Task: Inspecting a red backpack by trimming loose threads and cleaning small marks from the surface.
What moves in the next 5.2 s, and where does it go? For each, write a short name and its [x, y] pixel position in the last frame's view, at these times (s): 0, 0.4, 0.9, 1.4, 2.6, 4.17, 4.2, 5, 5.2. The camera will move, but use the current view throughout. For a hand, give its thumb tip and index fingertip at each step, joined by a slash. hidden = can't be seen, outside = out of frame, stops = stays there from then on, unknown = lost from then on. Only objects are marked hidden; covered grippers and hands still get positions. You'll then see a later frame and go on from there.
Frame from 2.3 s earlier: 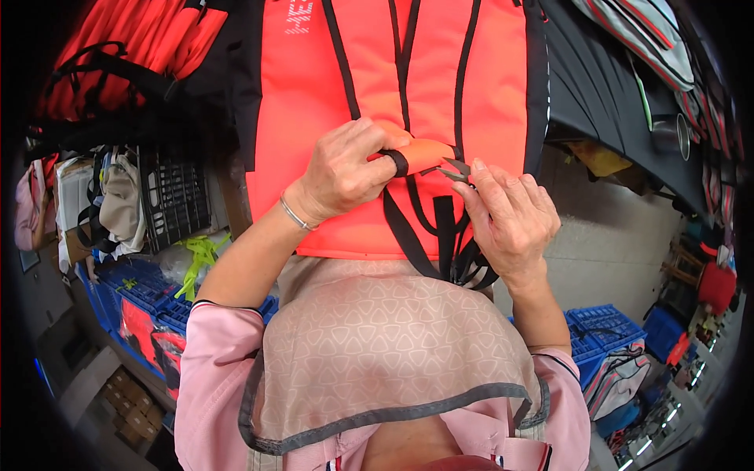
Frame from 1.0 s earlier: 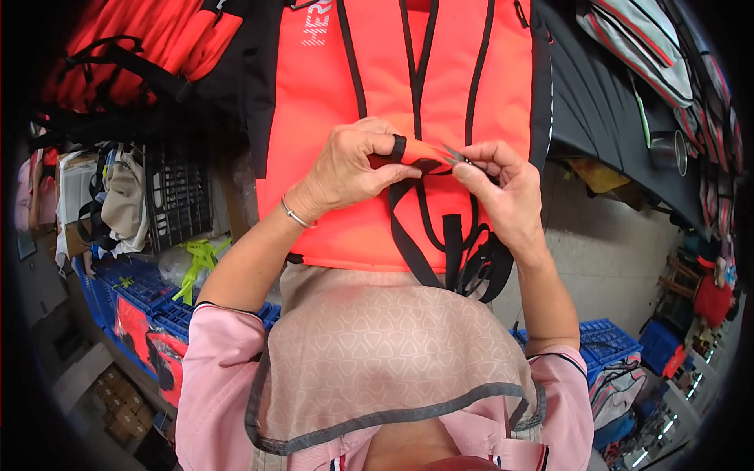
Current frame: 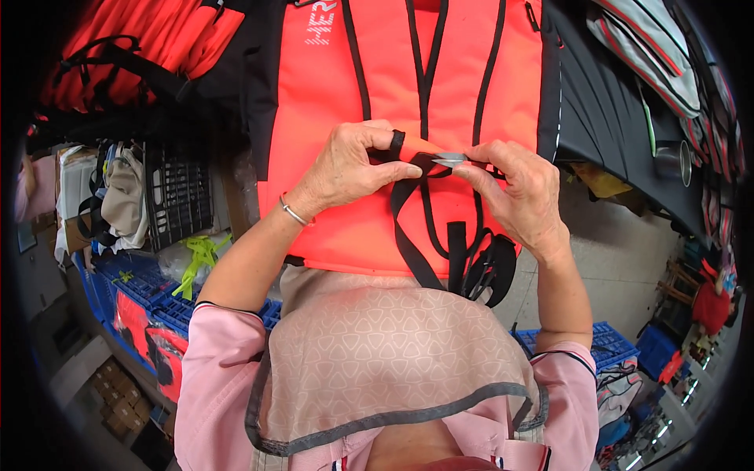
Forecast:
red backpack with black straps: [406, 124] [405, 120] [404, 118] [405, 121] [406, 122] [409, 126] [407, 125] [408, 93] [411, 93]
thread snips with orange cord: [457, 160] [464, 151] [502, 148] [466, 187] [463, 96] [466, 217] [464, 229] [487, 148] [541, 111]
left hand: [413, 174]/[420, 154] [415, 171]/[417, 150] [420, 153]/[421, 140] [413, 128]/[406, 148] [416, 150]/[391, 162] [407, 184]/[411, 180] [407, 182]/[412, 177] [394, 199]/[372, 197] [299, 242]/[267, 229]
right hand: [460, 169]/[479, 160] [466, 159]/[470, 161] [470, 141]/[470, 142] [444, 183]/[451, 165] [441, 98]/[447, 87] [453, 226]/[448, 197] [449, 244]/[443, 220] [479, 155]/[490, 143] [530, 112]/[538, 105]

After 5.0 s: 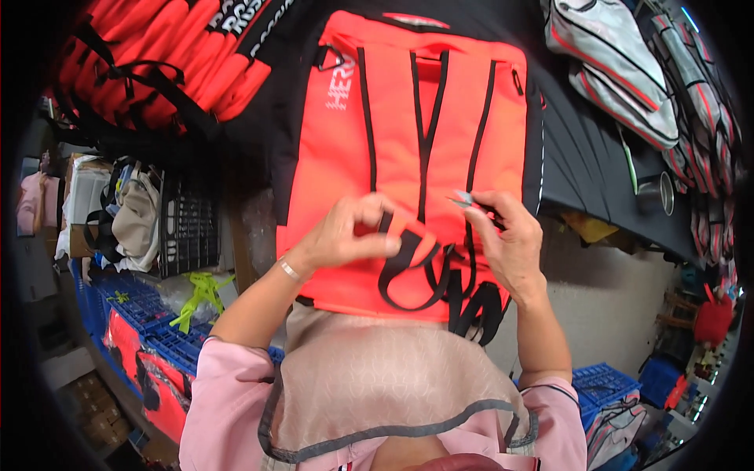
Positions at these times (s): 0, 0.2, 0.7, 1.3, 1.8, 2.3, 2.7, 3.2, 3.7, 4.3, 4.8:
thread snips with orange cord: [477, 205] [524, 170] [476, 39] [559, 105] [572, 110] stops
toothbrush: [629, 161] [629, 161] [629, 161] [629, 161] [620, 152] [683, 201] [672, 208] [672, 212] [678, 211] [503, 79] [505, 80]
left hand: [398, 249]/[379, 247] [313, 282]/[284, 268] [432, 33]/[405, 2] unknown
right hand: [470, 211]/[479, 201] [514, 171]/[522, 164] [470, 33]/[473, 31] [556, 112]/[564, 105] [624, 165]/[625, 162] [676, 221]/[681, 218] [680, 218]/[679, 215] [681, 231]/[679, 228] [683, 231]/[683, 227] [534, 97]/[531, 92] [536, 89]/[537, 87]

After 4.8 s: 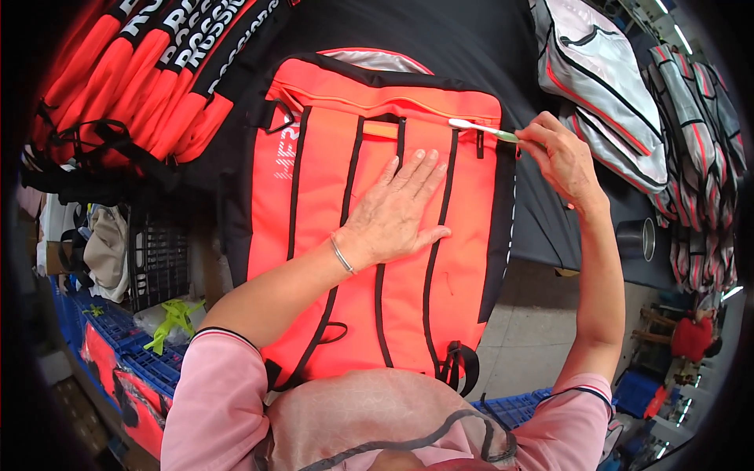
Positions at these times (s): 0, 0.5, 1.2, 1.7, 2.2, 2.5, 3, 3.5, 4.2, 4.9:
red backpack with black straps: [374, 221] [375, 218] [365, 214] [356, 212] [356, 210] [353, 208] [358, 208] [363, 209] [377, 215] [384, 224]
toothbrush: [490, 131] [489, 131] [404, 113] [371, 106] [331, 99] [398, 105] [409, 107] [417, 105] [482, 118] [595, 173]
right hand: [523, 142]/[524, 138] [522, 144]/[522, 138] [448, 120]/[450, 113] [408, 111]/[412, 108] [375, 107]/[376, 102] [446, 114]/[444, 106] [454, 112]/[454, 105] [464, 109]/[464, 100] [523, 128]/[526, 122] [597, 208]/[598, 204]

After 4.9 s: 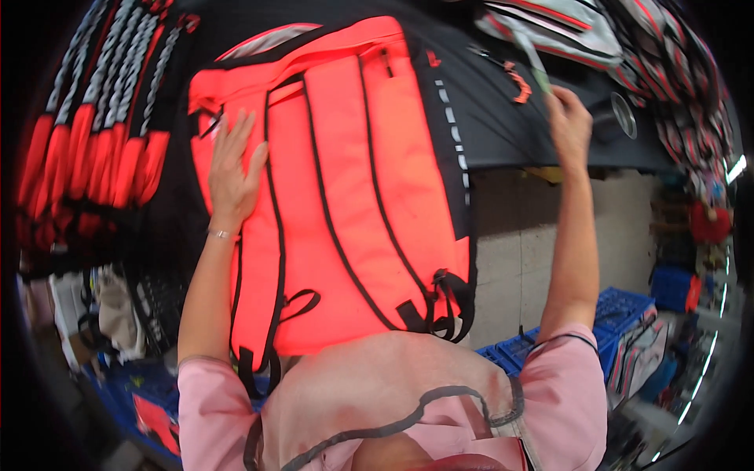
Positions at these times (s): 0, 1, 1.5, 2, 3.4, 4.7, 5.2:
red backpack with black straps: [330, 183] [273, 234] [275, 234] [277, 226] [272, 208] [289, 179] [277, 182]
thread snips with orange cord: [489, 57] [489, 57] [489, 57] [489, 57] [489, 57] [491, 62] [233, 77]
toothbrush: [535, 61] [541, 103] stops
left hand: [266, 147]/[253, 116] [254, 280]/[230, 253] [265, 275]/[239, 259] [267, 274]/[240, 255] [272, 261]/[246, 242] [195, 141]/[180, 118] [192, 123]/[189, 126]
right hand: [550, 94]/[551, 91] [198, 150]/[216, 152] [202, 195]/[215, 189] [252, 82]/[260, 83] [203, 81]/[209, 94] [496, 68]/[504, 60] [242, 83]/[247, 70]

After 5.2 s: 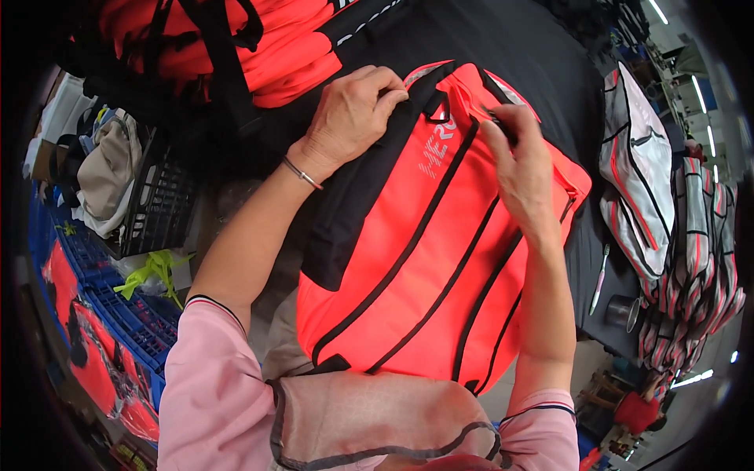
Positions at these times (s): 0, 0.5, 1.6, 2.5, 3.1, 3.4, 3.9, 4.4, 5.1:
red backpack with black straps: [442, 230] [434, 227] [442, 251] [417, 269] [442, 244] [438, 244] [441, 236] [433, 237] [432, 234]
thread snips with orange cord: [497, 120] [439, 108] [464, 148] [430, 114] [437, 120] [429, 122] [420, 130] [391, 153] [385, 151]
left hand: [402, 95]/[394, 93] [408, 99]/[399, 93] [399, 173]/[377, 152] [339, 307]/[333, 274] [344, 275]/[311, 210] [366, 180]/[375, 141] [364, 186]/[363, 162] stops
right hand: [490, 127]/[496, 117] [443, 116]/[455, 107] [466, 152]/[483, 143] [408, 110]/[441, 82] [415, 115]/[444, 89] [410, 119]/[440, 92] [402, 138]/[437, 99] [386, 162]/[407, 154] [383, 157]/[401, 150]

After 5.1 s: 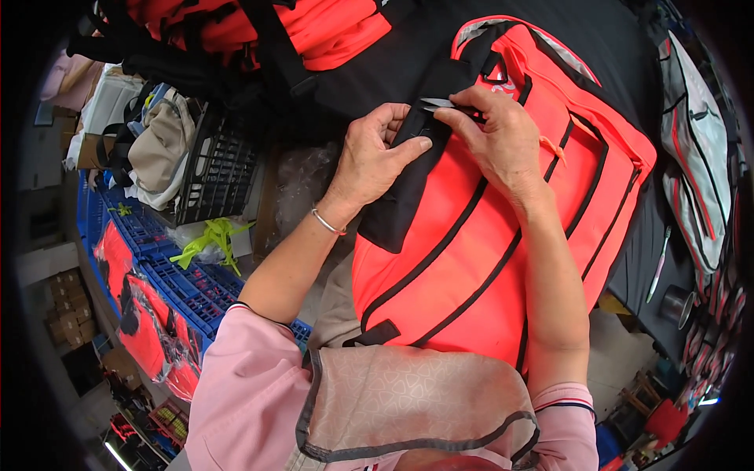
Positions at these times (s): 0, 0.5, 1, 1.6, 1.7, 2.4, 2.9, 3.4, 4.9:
red backpack with black straps: [495, 194] [498, 194] [497, 194] [492, 199] [492, 202] [496, 208] [497, 205] [508, 202] [510, 193]
thread snips with orange cord: [443, 106] [476, 86] [485, 99] [487, 102] [486, 104] [483, 100] [484, 100] [618, 169] [672, 296]
left hand: [427, 141]/[420, 121] [407, 123]/[402, 110] [398, 114]/[408, 117] [390, 116]/[412, 123] [389, 118]/[408, 124] [376, 194]/[385, 166] [373, 183]/[387, 160] [370, 102]/[369, 108] [441, 220]/[417, 131]
right hand: [441, 111]/[460, 106] [457, 87]/[474, 75] [454, 97]/[482, 76] [459, 95]/[482, 74] [460, 95]/[481, 71] [458, 96]/[487, 75] [451, 96]/[480, 72] [575, 141]/[577, 124] [611, 216]/[619, 214]

